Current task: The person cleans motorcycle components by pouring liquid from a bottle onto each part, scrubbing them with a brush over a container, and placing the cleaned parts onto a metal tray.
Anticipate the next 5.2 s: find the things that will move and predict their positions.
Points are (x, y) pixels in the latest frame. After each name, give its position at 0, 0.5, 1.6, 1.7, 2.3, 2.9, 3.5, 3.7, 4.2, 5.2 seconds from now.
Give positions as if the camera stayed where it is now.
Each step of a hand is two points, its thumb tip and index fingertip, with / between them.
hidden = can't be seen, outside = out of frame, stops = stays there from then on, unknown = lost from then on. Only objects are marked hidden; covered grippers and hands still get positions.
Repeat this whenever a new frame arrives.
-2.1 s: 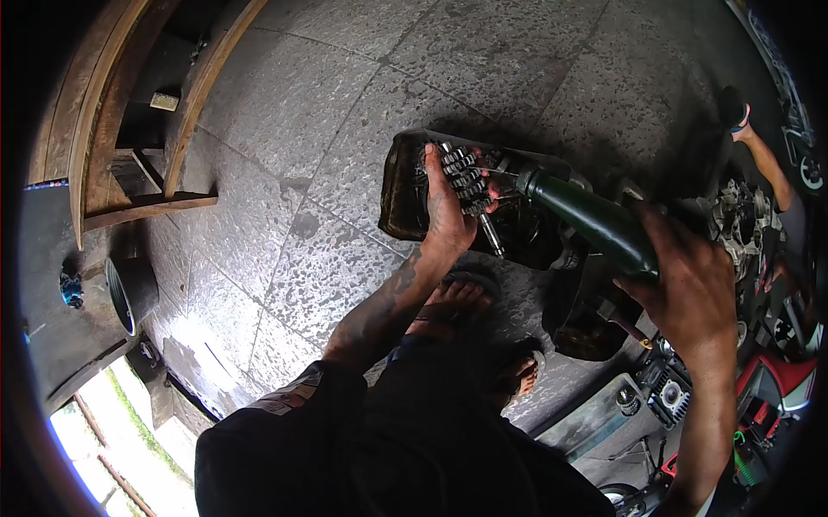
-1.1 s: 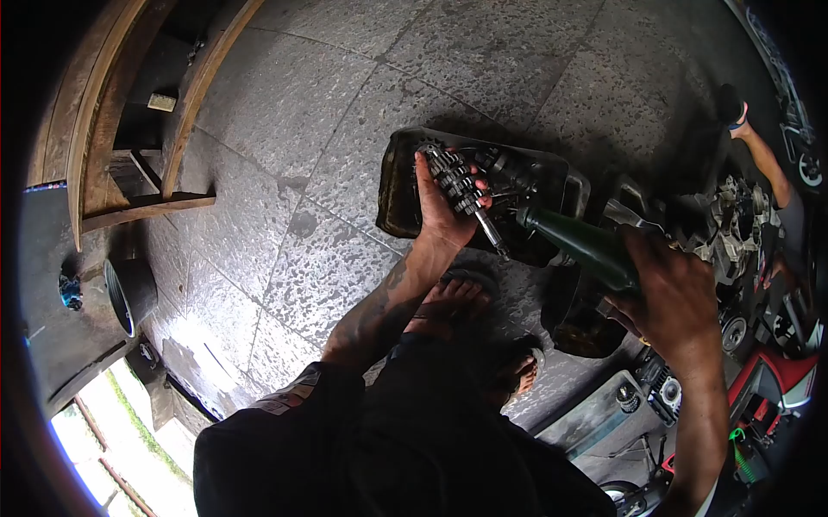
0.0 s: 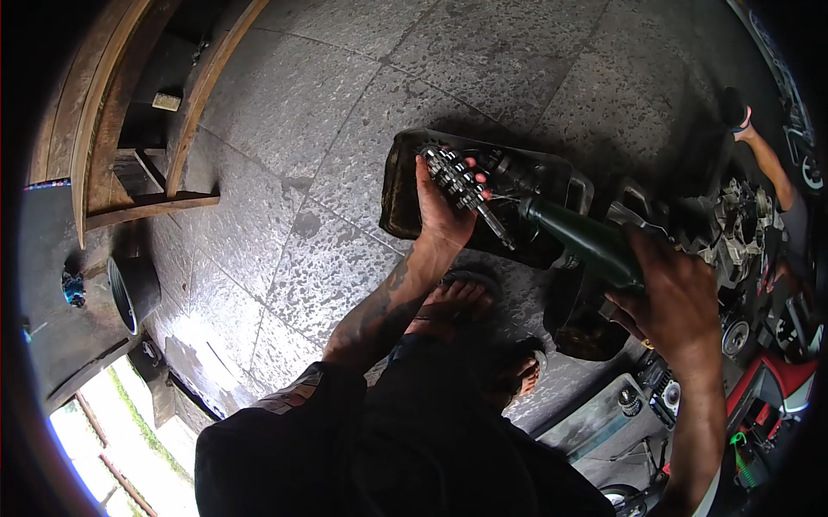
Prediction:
green plastic bottle: (591, 242) (577, 202) (597, 214) (600, 212) (602, 238) (594, 235) (612, 260) (641, 298) outside outside
transmission gear shaft: (462, 186) (468, 190) (467, 189) (467, 186) (469, 178) (470, 179) (449, 182) (450, 168) (458, 208) (614, 441)
left hand: (416, 156)/(451, 151) (431, 162)/(456, 151) (436, 150)/(473, 146) (438, 149)/(476, 141) (433, 144)/(474, 144) (424, 155)/(463, 152) (450, 119)/(471, 146) (503, 113)/(493, 137) (517, 215)/(500, 210) (606, 453)/(619, 443)
right hand: (621, 300)/(635, 228) (628, 266)/(632, 185) (642, 279)/(646, 194) (643, 280)/(648, 194) (642, 295)/(653, 229) (633, 288)/(638, 221) (593, 315)/(641, 259) (617, 356)/(672, 301) (660, 516)/(676, 510) outside/(512, 516)

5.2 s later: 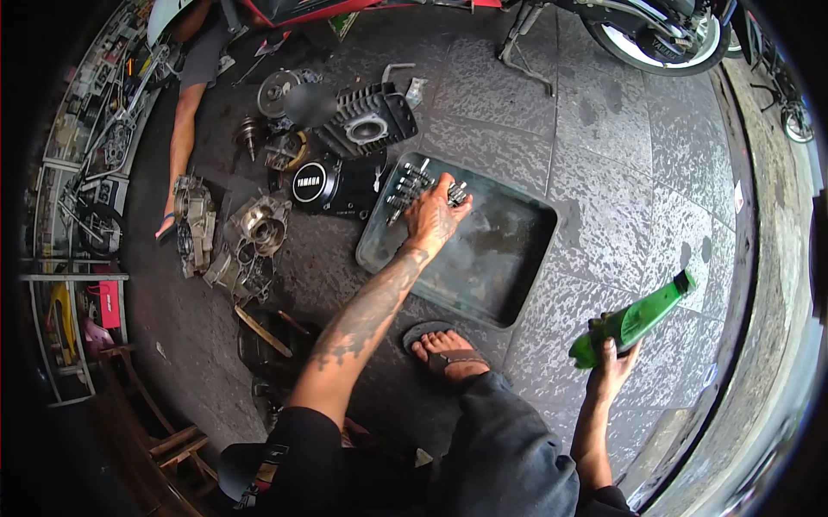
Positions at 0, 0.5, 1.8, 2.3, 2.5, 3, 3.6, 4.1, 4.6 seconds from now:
green plastic bottle: (631, 322) (631, 317) (615, 320) (614, 318) (609, 318) (584, 319) (363, 347) (321, 363) (319, 372)
transmission gear shaft: (453, 195) (445, 192) (431, 201) stops
grooved metal gear shift drum: (274, 418) (274, 418) (274, 418) (274, 418) (274, 418) (274, 418) (274, 418) (273, 429) (271, 440)
left hand: (473, 199)/(452, 185) (465, 191)/(443, 179) (410, 241)/(397, 235) (416, 241)/(401, 240) (409, 246)/(394, 240) (387, 282)/(375, 267) (230, 435)/(230, 431) (278, 420)/(260, 412) (249, 448)/(256, 432)
right hand: (608, 339)/(633, 317) (609, 342)/(623, 319) (593, 347)/(606, 323) (588, 345)/(605, 316) (585, 341)/(605, 312) (569, 324)/(609, 298) (393, 344)/(391, 305) (359, 356)/(344, 327) (355, 360)/(336, 337)

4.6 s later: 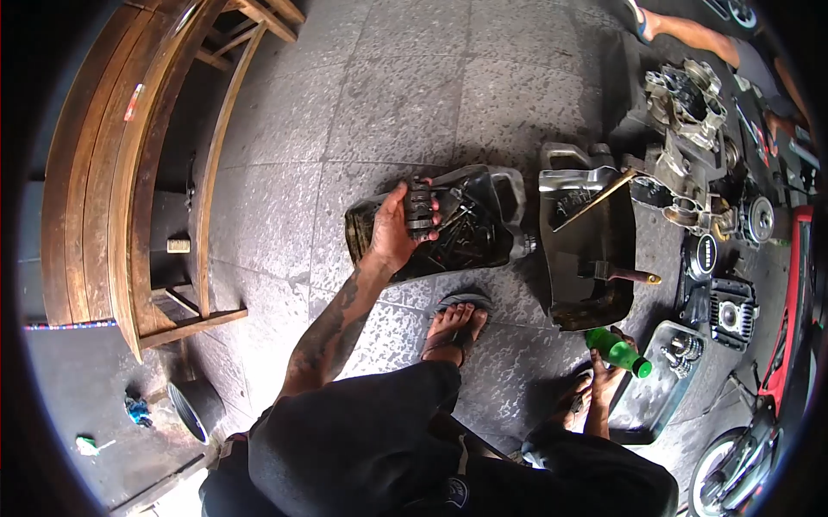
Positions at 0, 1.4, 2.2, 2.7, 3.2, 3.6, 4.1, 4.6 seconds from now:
green plastic bottle: (617, 352) (637, 362) stops
grooved metal gear shift drum: (419, 209) (560, 254) (577, 242) stops
paintbrush with reddish, yellow-tipped handle: (618, 273) (629, 275) (625, 263) (619, 279) (626, 274) (617, 276) (601, 273) (612, 285)
left hand: (400, 180)/(432, 184) (565, 218)/(582, 241) (586, 206)/(586, 223) (599, 205)/(594, 220) (597, 204)/(589, 224) (605, 210)/(591, 225) (605, 211)/(596, 223) (599, 208)/(594, 216)
right hand: (596, 351)/(623, 334) (642, 278)/(659, 268) (628, 260)/(627, 257) (612, 270)/(613, 273) (624, 267)/(626, 271) (624, 271)/(622, 274) (600, 269)/(604, 273) (619, 281)/(618, 280)

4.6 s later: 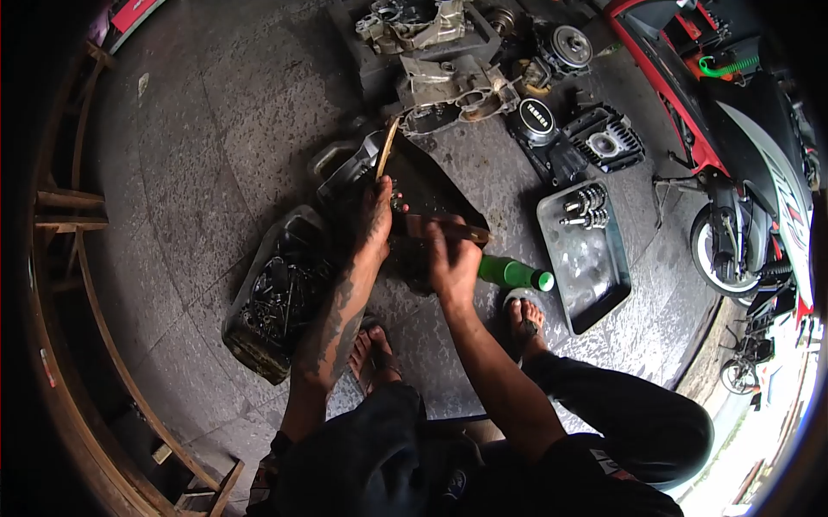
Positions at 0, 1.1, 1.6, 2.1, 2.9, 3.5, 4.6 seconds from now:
paintbrush with reddish, yellow-tipped handle: (442, 229) (472, 189) (446, 216) (455, 216) (455, 215) (459, 210) (455, 207)
right hand: (435, 226)/(438, 223) (461, 182)/(465, 188) (435, 214)/(446, 213) (437, 217)/(441, 215) (449, 209)/(451, 208) (454, 206)/(459, 206) (457, 200)/(457, 202)

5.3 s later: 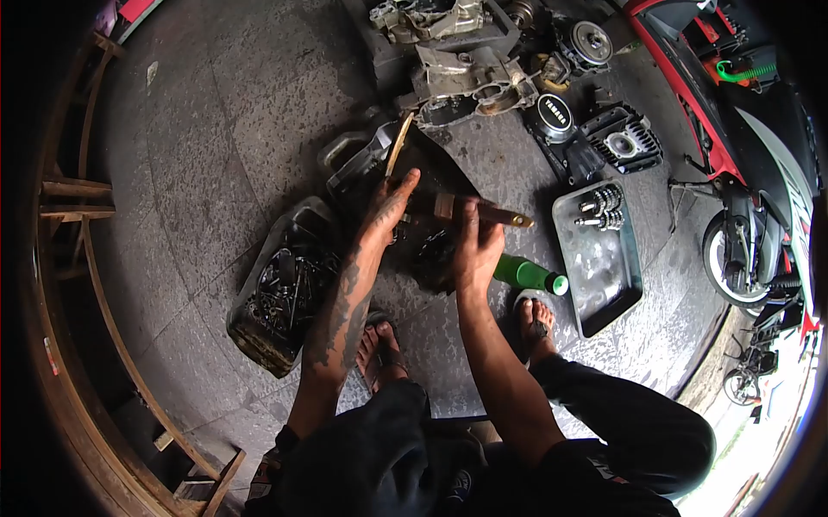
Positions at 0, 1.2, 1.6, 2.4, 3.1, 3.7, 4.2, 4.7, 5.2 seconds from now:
green plastic bottle: (528, 274) (528, 274) (528, 274) (528, 274) (528, 274) (528, 274) (528, 274) (528, 274) (506, 219)
paintbrush with reddish, yellow-tipped handle: (474, 211) (462, 244) (455, 223) (464, 206) (473, 200) (473, 213) (435, 275) stops
left hand: (418, 170)/(401, 180) (400, 165)/(397, 172) (411, 171)/(404, 174) (414, 171)/(407, 181) (408, 177)/(403, 181) (392, 172)/(401, 180) (417, 176)/(419, 180) (386, 167)/(429, 178) (403, 176)/(414, 173)
right hand: (471, 203)/(470, 204) (452, 237)/(453, 235) (444, 219)/(450, 217) (462, 201)/(464, 201) (470, 192)/(473, 193) (467, 204)/(467, 203) (472, 323)/(479, 295) (488, 291)/(530, 279) (523, 253)/(538, 213)

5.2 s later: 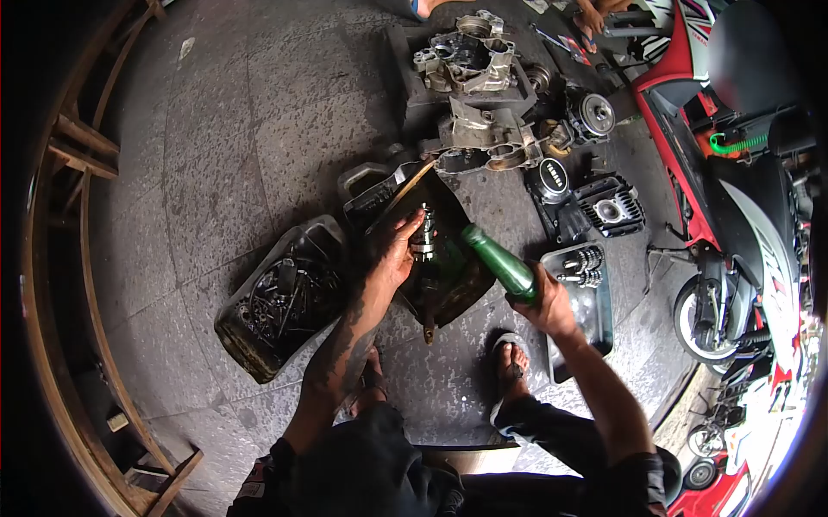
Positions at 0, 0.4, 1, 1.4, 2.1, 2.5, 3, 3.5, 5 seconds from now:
green plastic bottle: (505, 265) (517, 263) (526, 246) (537, 242) (534, 240) (533, 238) (533, 245) (542, 253) (538, 276)
grooved metal gear shift drum: (422, 233) (424, 235) (421, 238) (428, 241) (434, 235) (433, 236) (434, 245) stops
left hand: (417, 213)/(426, 212) (408, 207)/(431, 211) (407, 205)/(435, 221) (418, 203)/(445, 228) (420, 207)/(444, 229) (420, 208)/(445, 228) (416, 205)/(448, 230) (418, 212)/(440, 232) (412, 232)/(444, 244)
right hand: (514, 297)/(531, 263) (539, 293)/(548, 254) (559, 277)/(571, 240) (571, 270)/(582, 234) (574, 267)/(580, 225) (574, 268)/(580, 225) (573, 273)/(580, 229) (577, 280)/(585, 239) (564, 307)/(571, 263)

